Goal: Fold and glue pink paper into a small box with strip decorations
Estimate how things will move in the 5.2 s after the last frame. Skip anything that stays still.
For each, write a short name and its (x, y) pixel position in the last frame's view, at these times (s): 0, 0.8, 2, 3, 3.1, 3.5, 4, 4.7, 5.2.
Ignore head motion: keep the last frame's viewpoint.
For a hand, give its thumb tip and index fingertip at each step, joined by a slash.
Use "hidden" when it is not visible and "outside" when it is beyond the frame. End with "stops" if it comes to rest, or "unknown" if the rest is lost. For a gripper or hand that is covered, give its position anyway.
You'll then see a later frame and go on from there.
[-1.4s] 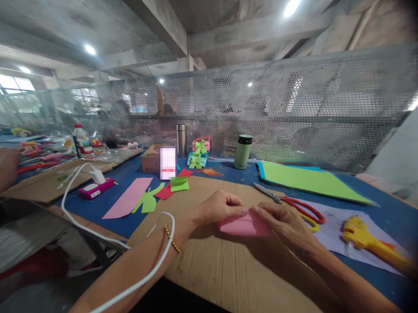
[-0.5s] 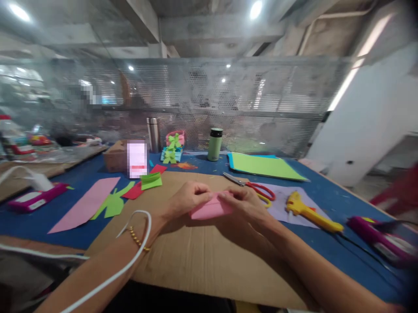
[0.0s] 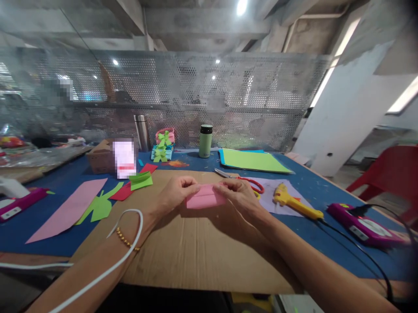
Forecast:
folded pink paper box: (206, 197) (203, 203) (207, 194) (208, 202) (207, 203) (209, 206) (208, 196) (209, 193) (205, 192)
left hand: (202, 187)/(196, 194) (204, 187)/(197, 196) (203, 180)/(198, 189) (206, 189)/(199, 198) (205, 189)/(199, 197) (207, 193)/(200, 202) (202, 187)/(197, 193) (208, 198)/(210, 181) (198, 193)/(205, 178)
right hand: (214, 186)/(220, 197) (211, 188)/(219, 200) (215, 184)/(222, 195) (212, 187)/(220, 199) (212, 187)/(222, 199) (211, 191)/(214, 201) (214, 184)/(218, 196) (215, 183)/(220, 193) (212, 190)/(210, 181)

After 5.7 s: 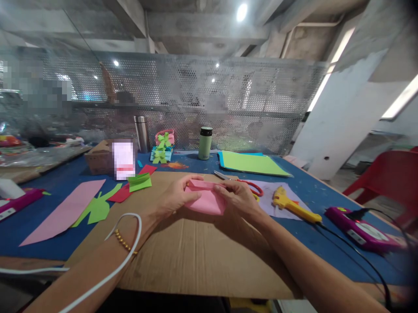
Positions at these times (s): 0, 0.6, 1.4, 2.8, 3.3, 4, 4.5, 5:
folded pink paper box: (206, 198) (208, 190) (208, 189) (195, 192) stops
long pink paper strip: (67, 210) (67, 210) (67, 210) (67, 210) (88, 194) (120, 171) (206, 218) (203, 224)
left hand: (202, 195)/(202, 179) (204, 189)/(203, 183) (204, 189)/(202, 185) (181, 174)/(182, 168) unknown
right hand: (215, 186)/(217, 196) (220, 180)/(224, 192) (221, 179)/(226, 193) (224, 180)/(222, 180) (231, 182)/(229, 181) (234, 181)/(231, 182) (238, 182)/(233, 182) (224, 240)/(222, 236)

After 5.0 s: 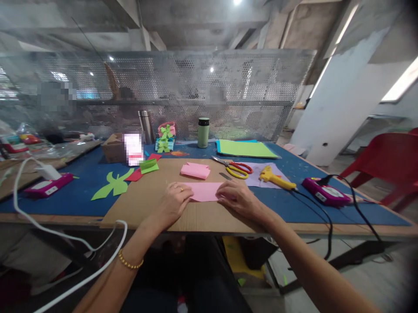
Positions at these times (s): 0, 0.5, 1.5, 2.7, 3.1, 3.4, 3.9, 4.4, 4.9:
left hand: (190, 196)/(194, 196) (180, 193)/(179, 196) (180, 183)/(179, 189) (177, 187)/(177, 192) (177, 188)/(177, 190) (174, 188)/(176, 185) (183, 192)/(188, 192) (206, 212)/(197, 192) (202, 210)/(195, 191)
right hand: (218, 201)/(217, 199) (222, 191)/(225, 199) (225, 187)/(229, 191) (226, 187)/(230, 191) (226, 187)/(230, 190) (227, 186)/(229, 188) stops

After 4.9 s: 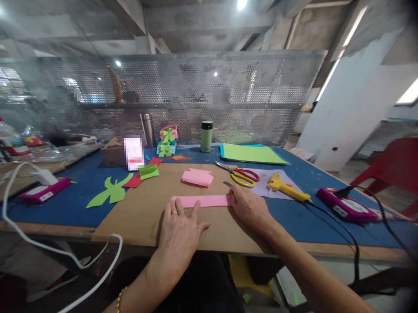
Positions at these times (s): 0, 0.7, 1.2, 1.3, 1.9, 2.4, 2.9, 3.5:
left hand: (204, 223)/(197, 200) (203, 221)/(195, 202) (216, 221)/(214, 203) (215, 222)/(214, 202) (215, 222)/(208, 204) (210, 222)/(205, 204) (219, 221)/(216, 204) (220, 222)/(217, 203)
right hand: (234, 195)/(232, 196) (235, 195)/(231, 195) (244, 193)/(239, 189) (247, 192)/(241, 188) (224, 222)/(219, 209) (224, 224)/(219, 206) (223, 224)/(219, 205) (225, 198)/(228, 197)

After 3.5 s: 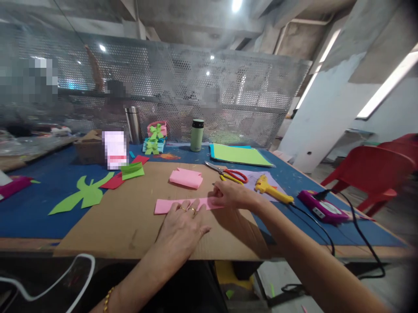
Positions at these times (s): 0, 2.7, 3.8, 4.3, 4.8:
long pink paper strip: (191, 204) (179, 194) (190, 197) stops
left hand: (208, 225)/(205, 206) (198, 190)/(194, 201) (190, 212)/(196, 212) (194, 218)/(197, 206) (184, 218)/(187, 203)
right hand: (213, 200)/(216, 198) (208, 193)/(217, 198) (209, 201)/(209, 202) stops

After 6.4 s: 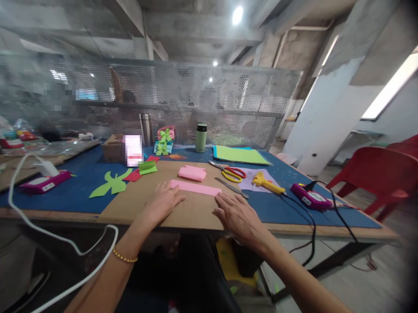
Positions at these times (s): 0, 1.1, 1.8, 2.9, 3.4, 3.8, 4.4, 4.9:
long pink paper strip: (195, 188) (190, 186) (183, 182) (192, 192) (190, 190) (185, 190) (179, 188) (181, 188)
red and yellow scissors: (229, 171) (229, 171) (229, 171) (230, 170) (217, 181) (209, 189) (194, 201) (196, 199)
left hand: (184, 195)/(181, 187) (179, 191)/(171, 176) (181, 171)/(178, 175) (191, 179)/(190, 180) (186, 175)/(185, 177) (182, 174)/(181, 173) (175, 172)/(179, 172) (176, 172)/(181, 172)
right hand: (214, 209)/(213, 202) (205, 190)/(208, 189) (202, 202)/(204, 208) (226, 172)/(228, 171) (216, 182)/(210, 177) unknown

